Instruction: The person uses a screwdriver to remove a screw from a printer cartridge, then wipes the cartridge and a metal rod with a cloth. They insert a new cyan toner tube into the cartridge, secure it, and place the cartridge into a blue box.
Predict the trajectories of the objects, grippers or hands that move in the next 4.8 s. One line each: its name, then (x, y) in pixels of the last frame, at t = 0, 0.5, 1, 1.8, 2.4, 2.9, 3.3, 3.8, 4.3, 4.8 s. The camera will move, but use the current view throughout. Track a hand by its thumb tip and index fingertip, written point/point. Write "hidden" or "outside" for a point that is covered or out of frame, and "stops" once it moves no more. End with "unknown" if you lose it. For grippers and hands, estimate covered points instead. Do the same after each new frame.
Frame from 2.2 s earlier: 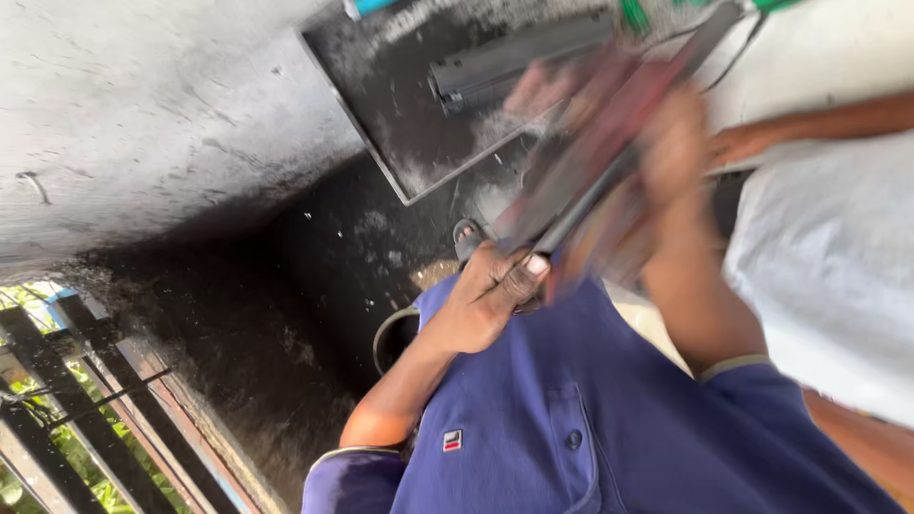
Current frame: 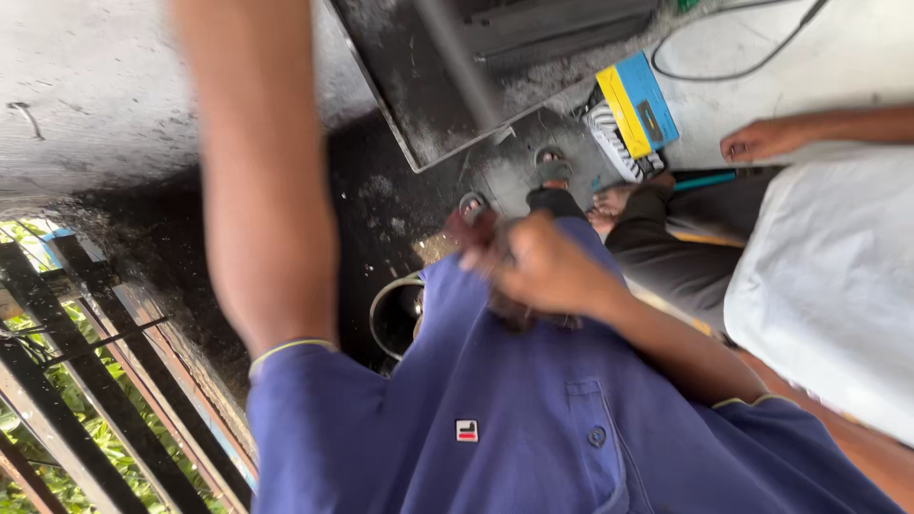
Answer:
dark gray roller rod: hidden (517, 87) (589, 53) (555, 183) (577, 196) (613, 193) (615, 191) (617, 179) (571, 68) (580, 104)
maroon cloth rag: (497, 264) (511, 178) (558, 84) hidden hidden hidden hidden hidden hidden hidden
black toner cartridge: (560, 26) (560, 26) (560, 26) (560, 26) (560, 26) (560, 26) (578, 15) (577, 20) (556, 27) (559, 32)
right hand: (483, 216)/(517, 203) (485, 150)/(490, 146) (545, 74)/(551, 76) outside (577, 206)/(563, 192) (633, 202)/(617, 188) (626, 199)/(613, 186) (622, 185)/(610, 173) (587, 80)/(574, 67) (599, 115)/(587, 99)

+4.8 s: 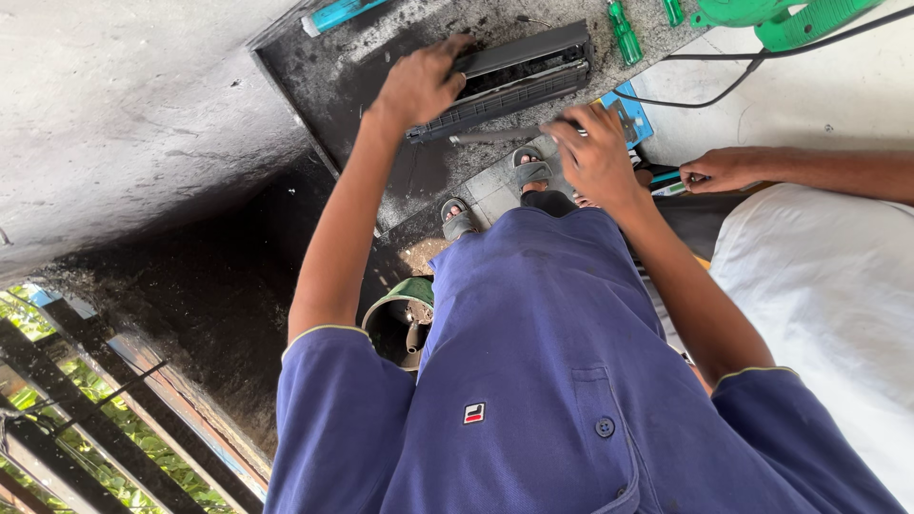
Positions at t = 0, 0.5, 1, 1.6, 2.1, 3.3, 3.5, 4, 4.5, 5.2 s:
dark gray roller rod: (537, 131) (603, 184) (606, 187) (621, 191) (640, 186) (631, 129) (639, 136) (643, 142) stops
black toner cartridge: (497, 81) (508, 79) (373, 53) (519, 91) (532, 97) stops
left hand: (461, 80)/(465, 44) (466, 124)/(461, 59) (381, 68)/(339, 41) (490, 135)/(469, 62) (515, 139)/(500, 76) (426, 124)/(425, 108) (414, 116)/(414, 109) (423, 119)/(425, 106) (419, 100)/(408, 106) (487, 214)/(492, 176)
right hand: (557, 139)/(543, 126) (615, 199)/(610, 185) (622, 200)/(621, 189) (638, 201)/(637, 189) (640, 192)/(642, 176) (631, 150)/(634, 138) (637, 160)/(641, 143) (640, 167)/(644, 151) stops

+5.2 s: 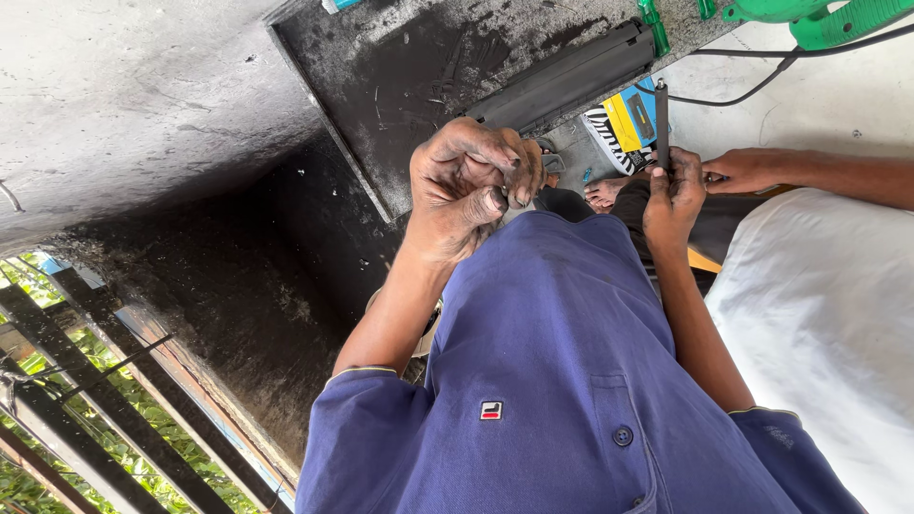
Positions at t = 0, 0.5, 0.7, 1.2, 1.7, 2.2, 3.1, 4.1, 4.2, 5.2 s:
dark gray roller rod: (663, 140) (664, 140) (664, 150) (675, 159) (670, 157) (673, 154) (791, 111) (557, 110) (543, 111) (530, 96)
black toner cartridge: (554, 86) (554, 86) (554, 86) (554, 86) (554, 86) (543, 83) (530, 90) stops
left hand: (498, 204)/(506, 165) (498, 178)/(506, 150) (494, 87)/(489, 74) outside (529, 82)/(516, 31) (518, 120)/(524, 66) (513, 83)/(515, 56) (514, 78)/(520, 54) stops
right hand: (656, 168)/(663, 152) (657, 168)/(664, 153) (657, 175)/(666, 161) (668, 182)/(673, 171) (663, 180)/(670, 168) (667, 177)/(676, 166) (745, 144)/(754, 121) (575, 119)/(559, 109) (563, 118)/(546, 109) (539, 100)/(523, 86)

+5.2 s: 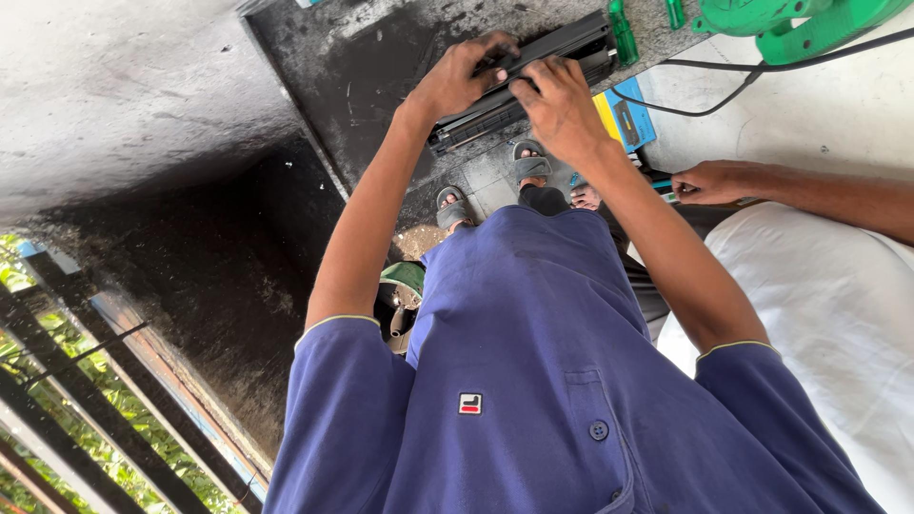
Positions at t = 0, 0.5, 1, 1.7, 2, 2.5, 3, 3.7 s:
right hand: (529, 99)/(513, 85) (523, 94)/(526, 85) (512, 124)/(519, 96) (460, 167)/(456, 137) (467, 169)/(458, 138) (466, 174)/(455, 139) (457, 168)/(453, 135) (458, 169)/(461, 131)

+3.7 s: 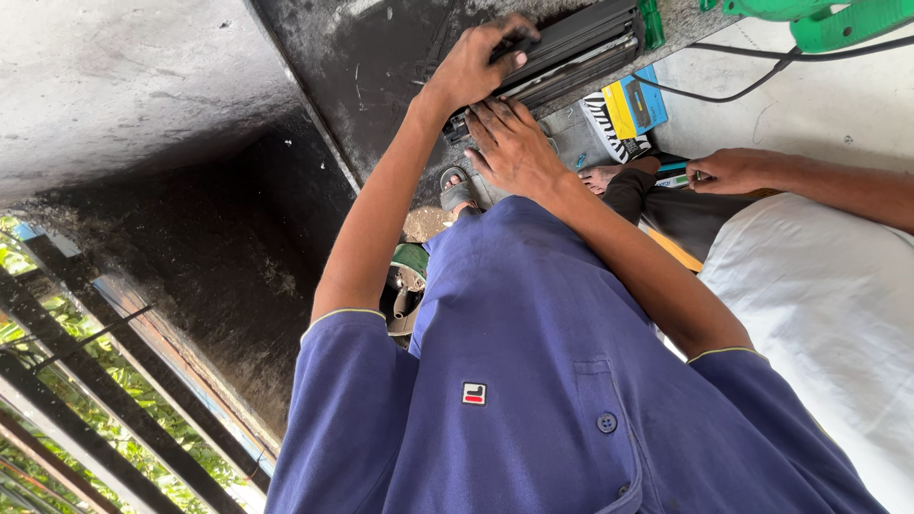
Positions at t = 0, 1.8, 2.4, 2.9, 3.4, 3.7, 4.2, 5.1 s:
maroon cloth rag: hidden hidden hidden hidden outside (368, 151) (392, 239) (586, 113)
cyan drum tube: outside outside outside outside outside (388, 153) (410, 371) (359, 352)
left hand: (523, 60)/(532, 35) (455, 20)/outside outside outside (329, 49)/(302, 39) (376, 160)/(380, 147) (400, 264)/(387, 247) (290, 346)/(260, 340)
right hand: (466, 156)/(470, 116) (581, 92)/(628, 35) unknown

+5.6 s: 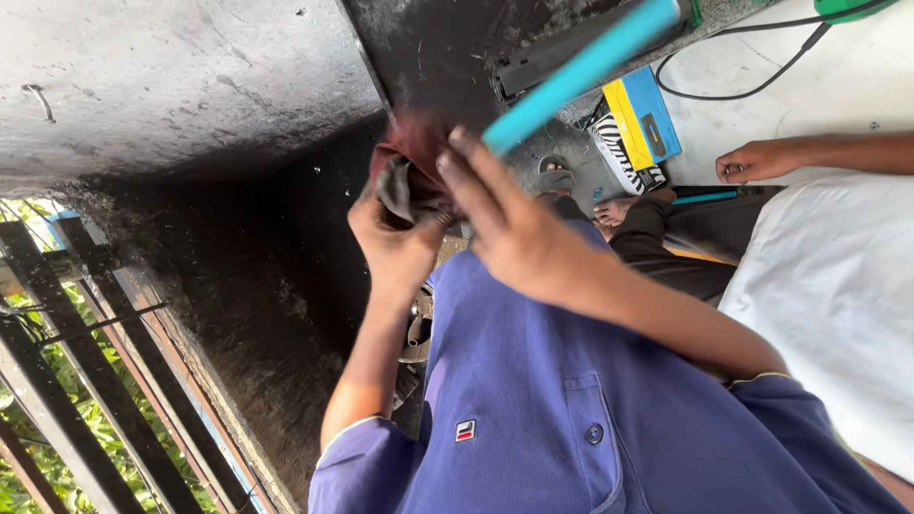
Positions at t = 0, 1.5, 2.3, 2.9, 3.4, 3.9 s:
maroon cloth rag: (411, 168) (478, 200) (652, 82) (518, 155) (459, 205) (583, 147)
cyan drum tube: (560, 89) (623, 179) (530, 168) (603, 102) (613, 148) (545, 209)
left hand: (450, 198)/(427, 171) (500, 238)/(477, 187) (377, 205)/(374, 255) (425, 189)/(433, 239) (471, 252)/(450, 237) (438, 298)/(404, 276)
right hand: (486, 225)/(463, 164) (497, 228)/(509, 204) (668, 98)/(679, 96) (510, 223)/(519, 192) (480, 197)/(495, 190) (573, 146)/(618, 142)

